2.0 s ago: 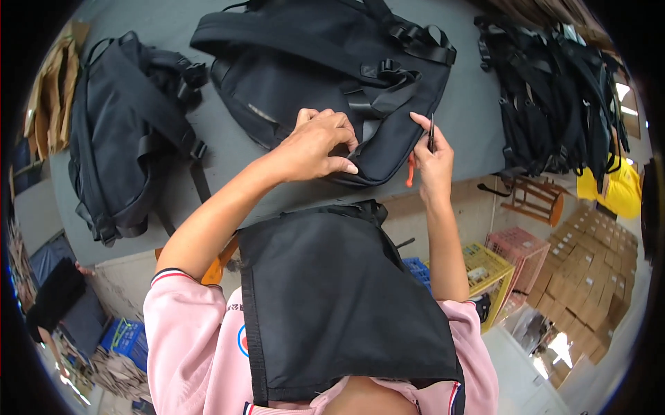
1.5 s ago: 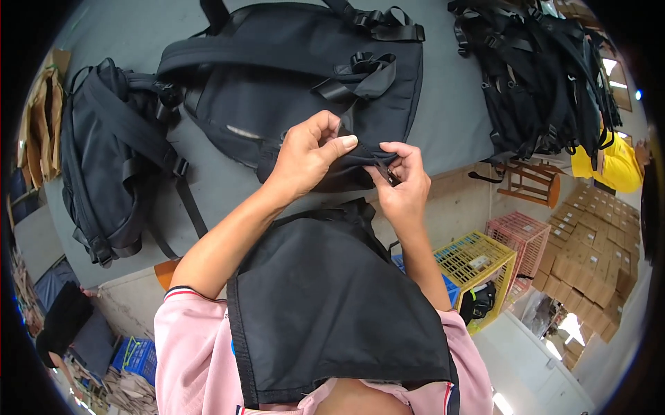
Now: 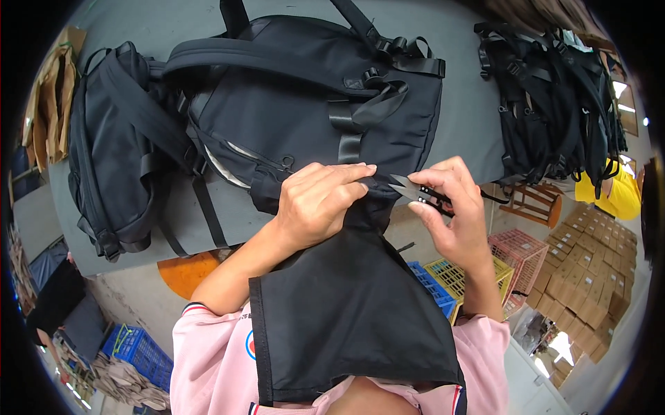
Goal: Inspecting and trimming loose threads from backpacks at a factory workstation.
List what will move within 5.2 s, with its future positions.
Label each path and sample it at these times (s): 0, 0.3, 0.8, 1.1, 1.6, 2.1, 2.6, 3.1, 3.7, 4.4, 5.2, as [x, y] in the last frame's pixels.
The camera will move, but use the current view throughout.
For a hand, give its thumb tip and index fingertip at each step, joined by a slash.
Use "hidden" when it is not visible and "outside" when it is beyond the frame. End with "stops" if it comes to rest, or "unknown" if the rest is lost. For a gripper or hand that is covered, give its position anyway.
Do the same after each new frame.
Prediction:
black backpack: [317, 109] [317, 108] [317, 107] [319, 108] [322, 109] [324, 109] [323, 110] [321, 116] [326, 111] [361, 77] [336, 112]
thread snips with orange cord: [420, 193] [410, 185] [423, 174] [410, 185] [419, 186] [422, 183] [396, 209] [436, 104] [428, 104] [468, 125] [440, 164]
left hand: [352, 183]/[355, 186] [351, 182]/[354, 184] [357, 179]/[356, 183] [360, 182]/[358, 185] [360, 185]/[360, 184] [349, 195]/[359, 184] [350, 198]/[351, 198] [388, 143]/[395, 128] [398, 70]/[389, 57] [457, 73]/[467, 61] [441, 89]/[424, 80]
right hand: [414, 203]/[419, 179] [415, 196]/[411, 174] [416, 187]/[415, 166] [417, 194]/[412, 175] [420, 193]/[420, 174] [415, 194]/[419, 169] [376, 212]/[380, 191] [429, 94]/[425, 93] [409, 94]/[421, 90] [438, 123]/[434, 123] [408, 153]/[423, 132]

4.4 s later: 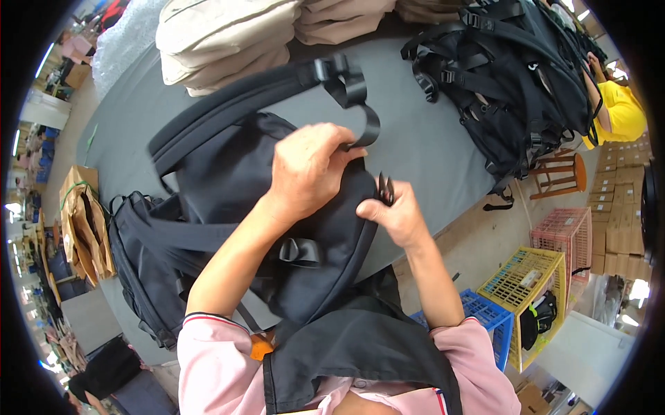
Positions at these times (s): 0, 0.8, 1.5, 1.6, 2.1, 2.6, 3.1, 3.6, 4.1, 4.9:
black backpack: [272, 207] [274, 233] [278, 240] stops
thread snips with orange cord: [386, 190] [378, 232] [374, 227] [372, 227] [382, 222] [369, 208] [411, 223] [382, 237] [373, 233] [380, 234]
left hand: [351, 152]/[343, 145] [345, 175]/[325, 178] [347, 192]/[328, 192] stops
right hand: [351, 207]/[356, 203] [346, 236]/[353, 212] [382, 235]/[377, 216] [385, 233]/[378, 217] [380, 229]/[376, 207] [358, 220]/[351, 213] [385, 220]/[390, 219] [379, 245]/[380, 226] [387, 246]/[375, 224] [375, 240]/[377, 224]

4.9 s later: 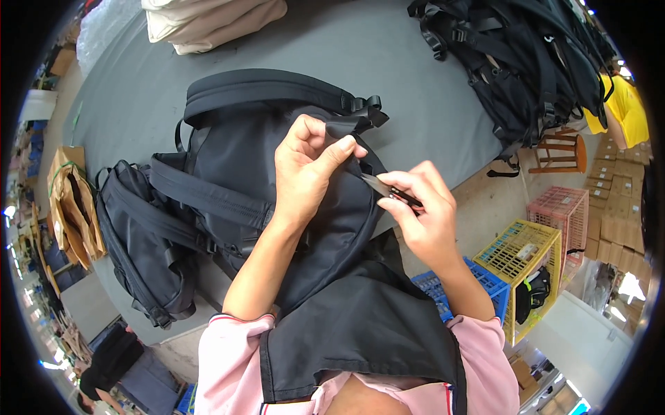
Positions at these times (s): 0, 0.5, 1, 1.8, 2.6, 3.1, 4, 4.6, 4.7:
black backpack: [279, 195] [278, 195] [282, 194] [293, 184] [313, 166] [305, 173] [304, 173] [311, 172] [310, 169]
thread snips with orange cord: [391, 191] [394, 211] [407, 178] [399, 137] [440, 106] [438, 136] [417, 142] stops
left hand: [352, 138]/[336, 140] [273, 176]/[297, 186] [282, 174]/[298, 184] [299, 173]/[315, 184] [409, 144]/[400, 119] [402, 142]/[396, 138] [382, 140]/[383, 138] [384, 144]/[381, 147] [382, 145]/[379, 147]
right hand: [385, 198]/[388, 179] [371, 219]/[373, 196] [394, 186]/[386, 195] [390, 137]/[384, 138] [416, 121]/[411, 98] [424, 144]/[431, 120] [417, 148]/[417, 131] [416, 152]/[415, 136] [416, 151]/[415, 136]

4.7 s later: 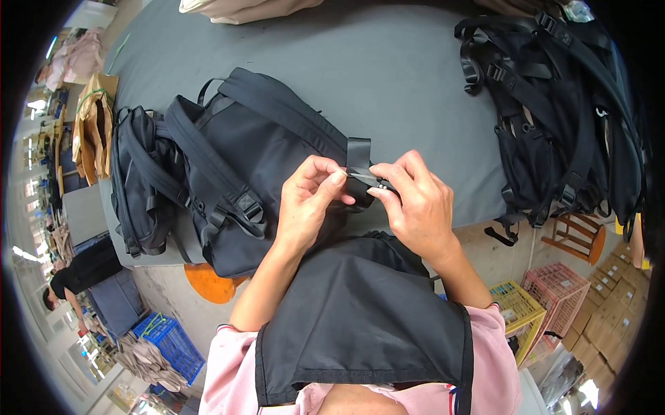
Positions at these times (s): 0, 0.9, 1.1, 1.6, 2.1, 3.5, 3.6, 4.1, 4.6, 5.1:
black backpack: [260, 174] [227, 181] [236, 185] [249, 171] [252, 174] [238, 184] [237, 186] [240, 187] [223, 194] [232, 187]
thread snips with orange cord: [376, 181] [390, 180] [415, 178] [403, 174] [395, 180] [375, 177] [366, 184] [356, 186] [358, 145] [329, 138]
left hand: [340, 171]/[340, 172] [366, 165]/[373, 138] [381, 162]/[383, 138] [358, 166]/[349, 133] [363, 173]/[351, 138] [335, 199]/[299, 145] [334, 202]/[296, 142] [334, 215]/[310, 152] [310, 196]/[318, 170] [323, 220]/[303, 202]
right hand: [378, 189]/[380, 173] [388, 172]/[370, 163] [403, 176]/[398, 160] [392, 179]/[397, 158] [389, 183]/[392, 166] [367, 186]/[368, 162] [367, 192]/[361, 171] [366, 194]/[354, 178] [355, 152]/[349, 136] [296, 151]/[294, 124]

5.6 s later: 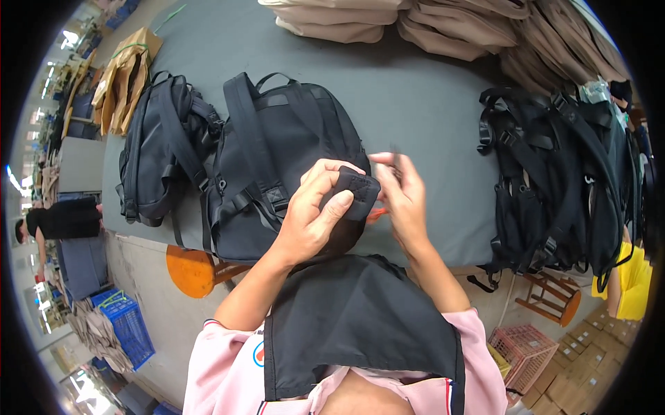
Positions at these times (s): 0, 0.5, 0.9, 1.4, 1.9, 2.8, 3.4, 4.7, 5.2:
black backpack: [283, 171] [287, 167] [288, 167] [293, 172] [287, 171] [277, 173] [281, 171] [300, 182] [626, 170]
thread snips with orange cord: [396, 166] [397, 194] [395, 195] [409, 196] [373, 206] [415, 159] [402, 72] [375, 150] hidden
left hand: [356, 198]/[357, 187] [362, 217]/[357, 194] [364, 219]/[359, 196] [214, 180]/[234, 167] [232, 184]/[241, 196] [361, 261]/[357, 232] [257, 142]/[236, 124] [239, 152]/[244, 147] [602, 67]/[601, 76]
right hand: [373, 172]/[368, 166] [397, 200]/[396, 182] [395, 200]/[396, 181] [390, 193]/[392, 187] [359, 205]/[353, 198] [398, 157]/[387, 157] [388, 68]/[367, 74] [351, 159]/[372, 150] unknown

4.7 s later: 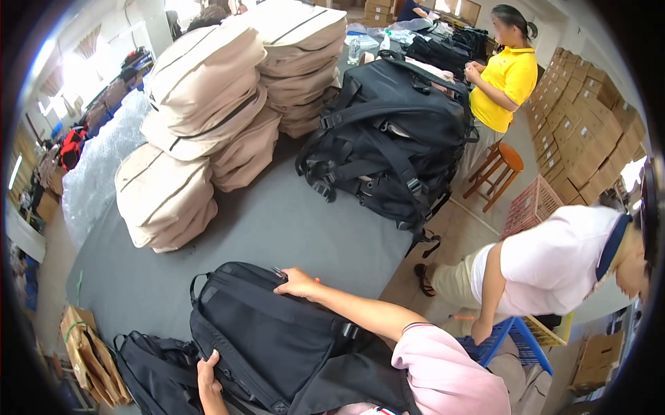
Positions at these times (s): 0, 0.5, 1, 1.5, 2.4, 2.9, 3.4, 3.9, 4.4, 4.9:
black backpack: [265, 332] [375, 101] [391, 98] [399, 82] stops
black backpack: [161, 373] [161, 373] [161, 373] [156, 394] [215, 356] [239, 318] [179, 299] [184, 306] [189, 308] [192, 309]
thread snips with orange cord: [281, 274] [512, 41] [435, 120] [381, 153] [245, 243] [218, 248] [203, 243] [193, 265] [207, 280] [210, 282]
left hand: [217, 351]/[217, 346] [296, 101]/[306, 98] [363, 123]/[355, 127] [162, 332]/[139, 329] [301, 323]/[282, 308] [220, 296]/[221, 294] [170, 262]/[175, 261] [179, 281]/[181, 271] [189, 293]/[189, 280] [193, 297]/[192, 283]
right hand: [275, 292]/[280, 276] [512, 47]/[503, 38] [432, 123]/[430, 123] [488, 125]/[475, 116] [238, 253]/[239, 257] [218, 256]/[221, 252] [198, 251]/[196, 246] [193, 275]/[187, 262] [209, 286]/[204, 275] [213, 286]/[208, 276]

